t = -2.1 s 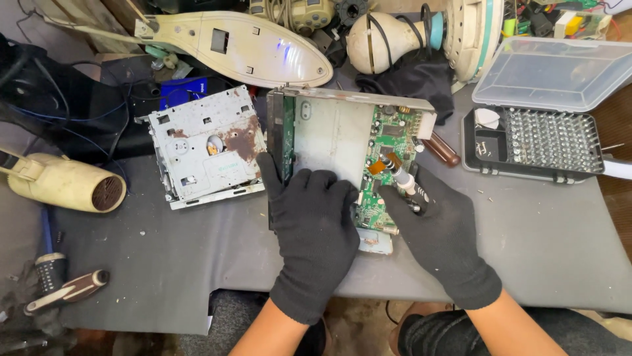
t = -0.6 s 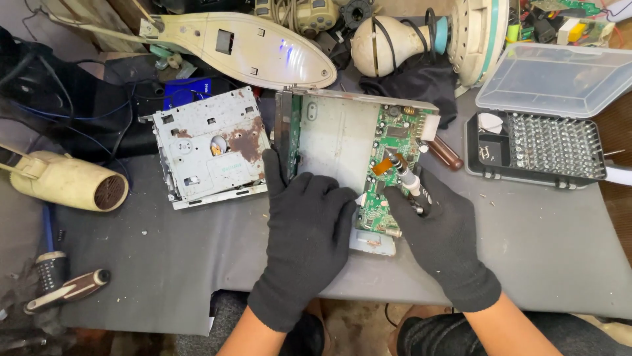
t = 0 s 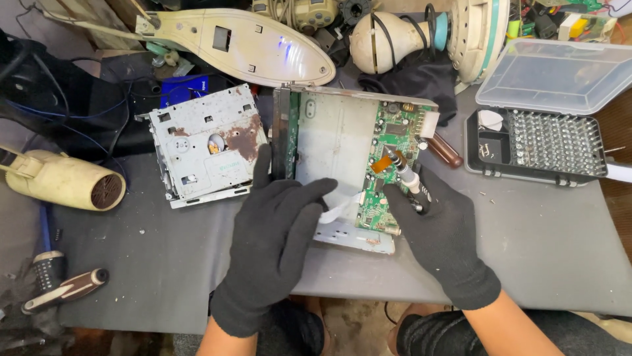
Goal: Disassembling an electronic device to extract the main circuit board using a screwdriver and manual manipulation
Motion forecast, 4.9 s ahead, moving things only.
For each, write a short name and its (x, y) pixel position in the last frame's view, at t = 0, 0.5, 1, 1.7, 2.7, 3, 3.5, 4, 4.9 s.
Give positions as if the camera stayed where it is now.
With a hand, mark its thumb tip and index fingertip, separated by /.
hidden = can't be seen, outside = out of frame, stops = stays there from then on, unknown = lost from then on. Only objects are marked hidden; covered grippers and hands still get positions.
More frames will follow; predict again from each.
open car stereo chassis with green circuit board: (353, 163) (351, 168) (360, 196) (363, 203) (350, 186) (350, 178) stops
silver precision screwdriver: (407, 175) (408, 177) (425, 181) (417, 202) (231, 194) (257, 192) (265, 192) stops
left hand: (312, 208)/(330, 182) (269, 173)/(262, 150) (298, 192)/(291, 165) (298, 200)/(306, 167) (246, 182)/(270, 203) (268, 181)/(264, 218) (275, 184)/(275, 210) (281, 186)/(274, 211) (280, 184)/(277, 202)
right hand: (389, 189)/(396, 162) (389, 191)/(395, 165) (405, 208)/(417, 232) (437, 211)/(437, 226) (311, 229)/(310, 213) (294, 205)/(307, 217) (304, 209)/(312, 217) (307, 208)/(326, 222) (311, 204)/(324, 220)

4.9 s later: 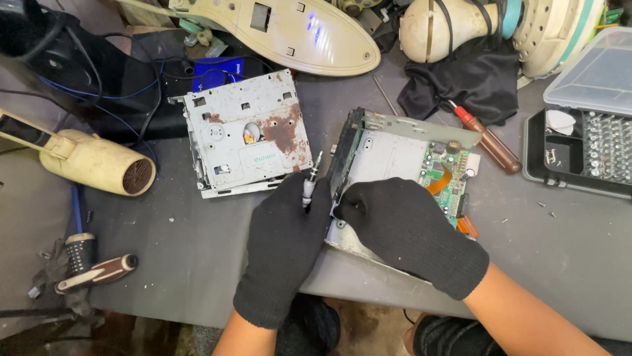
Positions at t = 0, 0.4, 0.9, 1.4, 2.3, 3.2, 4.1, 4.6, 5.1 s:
open car stereo chassis with green circuit board: (399, 176) (400, 177) (400, 175) (400, 172) (400, 173) (399, 199) (393, 202) (388, 187) (394, 194)
silver precision screwdriver: (309, 187) (309, 187) (310, 186) (310, 187) (310, 188) (315, 190) (301, 199) (293, 200) (305, 203)
long orange-handled screwdriver: (464, 223) (464, 223) (464, 223) (464, 223) (464, 223) (464, 223) (471, 210) (526, 180) (491, 150)
left hand: (322, 180)/(315, 198) (322, 178)/(316, 199) (323, 177)/(316, 203) (323, 179)/(317, 194) (321, 180)/(317, 191) (341, 202)/(318, 209) (320, 201)/(307, 212) (316, 196)/(299, 221) (325, 203)/(310, 220)
right hand: (351, 203)/(363, 220) (347, 197)/(350, 209) (347, 196)/(357, 213) (348, 192)/(360, 211) (334, 191)/(358, 212) (478, 214)/(482, 206) (492, 253)/(497, 236) (584, 208)/(555, 194) (567, 196)/(542, 228)

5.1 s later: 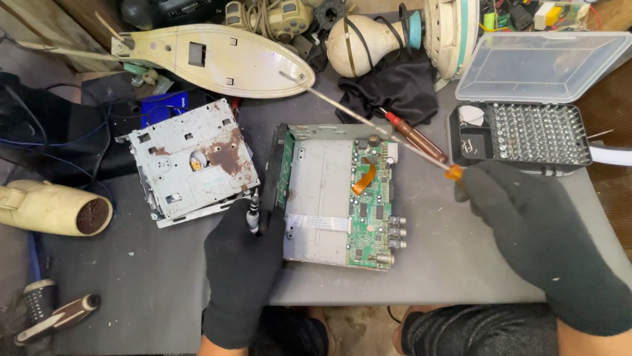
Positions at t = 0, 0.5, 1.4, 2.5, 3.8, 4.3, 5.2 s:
open car stereo chassis with green circuit board: (334, 196) (349, 203) (337, 207) (342, 199) (339, 186) (328, 195) (323, 183)
silver precision screwdriver: (253, 216) (268, 213) (249, 237) (340, 283) (374, 207) (425, 175) (431, 176)
long orange-handled screwdriver: (407, 144) (400, 145) (418, 179) (404, 148) (436, 174) stops
left hand: (272, 213)/(259, 231) (288, 215)/(274, 230) (264, 210)/(268, 228) (366, 267)/(362, 202) (390, 272)/(369, 200) (372, 277)/(367, 280) (361, 261)/(333, 264)
right hand: (478, 176)/(467, 208) (467, 181)/(454, 179) (470, 191)/(464, 228) (420, 191)/(406, 185) (391, 232)/(389, 209) (421, 197)/(425, 201) (435, 200)/(456, 218)

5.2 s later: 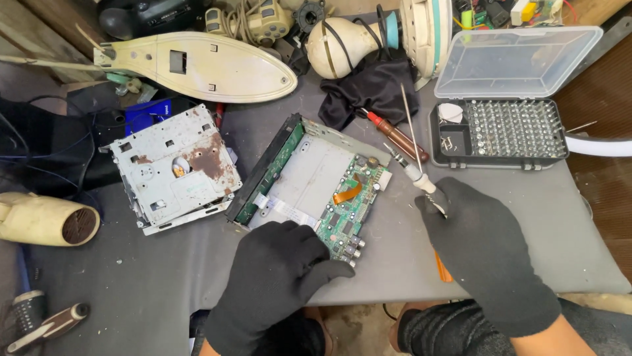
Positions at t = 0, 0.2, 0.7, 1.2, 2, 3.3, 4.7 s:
open car stereo chassis with green circuit board: (309, 190) (308, 190) (311, 189) (316, 184) (325, 180) (308, 188) (308, 190)
silver precision screwdriver: (419, 178) (411, 182) (397, 209) (447, 182) (468, 174) (360, 208) (344, 210)
left hand: (350, 266)/(323, 269) (352, 265)/(322, 269) (354, 265)/(325, 268) (365, 268)/(341, 262) (366, 252)/(360, 252) (359, 229)/(347, 226) (333, 220)/(324, 220)
right hand: (424, 201)/(445, 218) (425, 205)/(433, 198) (442, 221)/(417, 213) (465, 204)/(456, 180) (473, 190)/(488, 205) (358, 224)/(383, 212) (346, 225)/(356, 198)

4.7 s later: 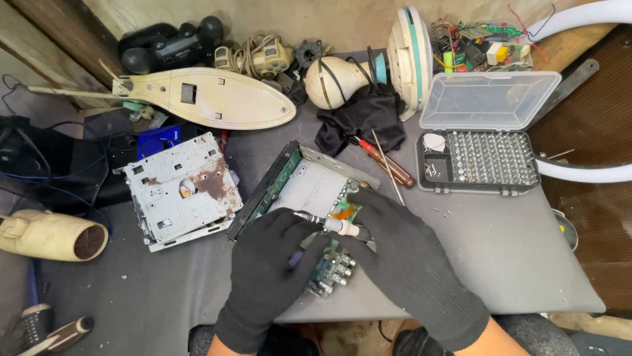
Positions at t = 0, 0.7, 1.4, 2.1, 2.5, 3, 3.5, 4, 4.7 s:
open car stereo chassis with green circuit board: (304, 208) (310, 221) (335, 230) (336, 219) (335, 218) (330, 200) (309, 184) (297, 175) (275, 169)
silver precision screwdriver: (338, 226) (359, 183) (388, 229) (381, 210) (382, 219) (387, 214) (332, 251) (310, 261) (292, 262)
left hand: (326, 235)/(318, 235) (265, 251)/(238, 204) (271, 232)/(267, 186) (285, 207)/(276, 222) (275, 212)/(272, 224) (270, 209)/(263, 169) (255, 217)/(245, 168) (258, 217)/(223, 179) (242, 220)/(204, 183)
right hand: (339, 240)/(349, 216) (386, 203)/(373, 185) (411, 236)/(409, 234) (381, 228)/(410, 234) (408, 242)/(399, 226) (396, 226)/(386, 199) (336, 262)/(358, 249) (328, 274)/(325, 257) (304, 284)/(306, 257)

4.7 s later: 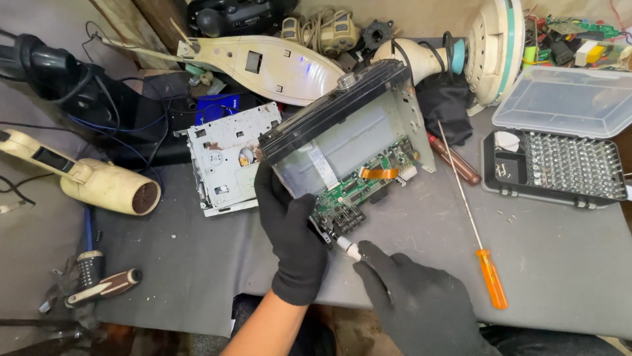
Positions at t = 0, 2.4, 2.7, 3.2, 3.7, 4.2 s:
left hand: (308, 199)/(271, 156) (315, 223)/(280, 167) (321, 223)/(293, 172) (319, 220)/(299, 178) (319, 222)/(287, 168) (315, 222)/(287, 170)
right hand: (362, 272)/(365, 246) (362, 266)/(359, 252) (359, 267)/(375, 241) (375, 276)/(359, 249) (354, 265)/(361, 249) (351, 264)/(368, 251)

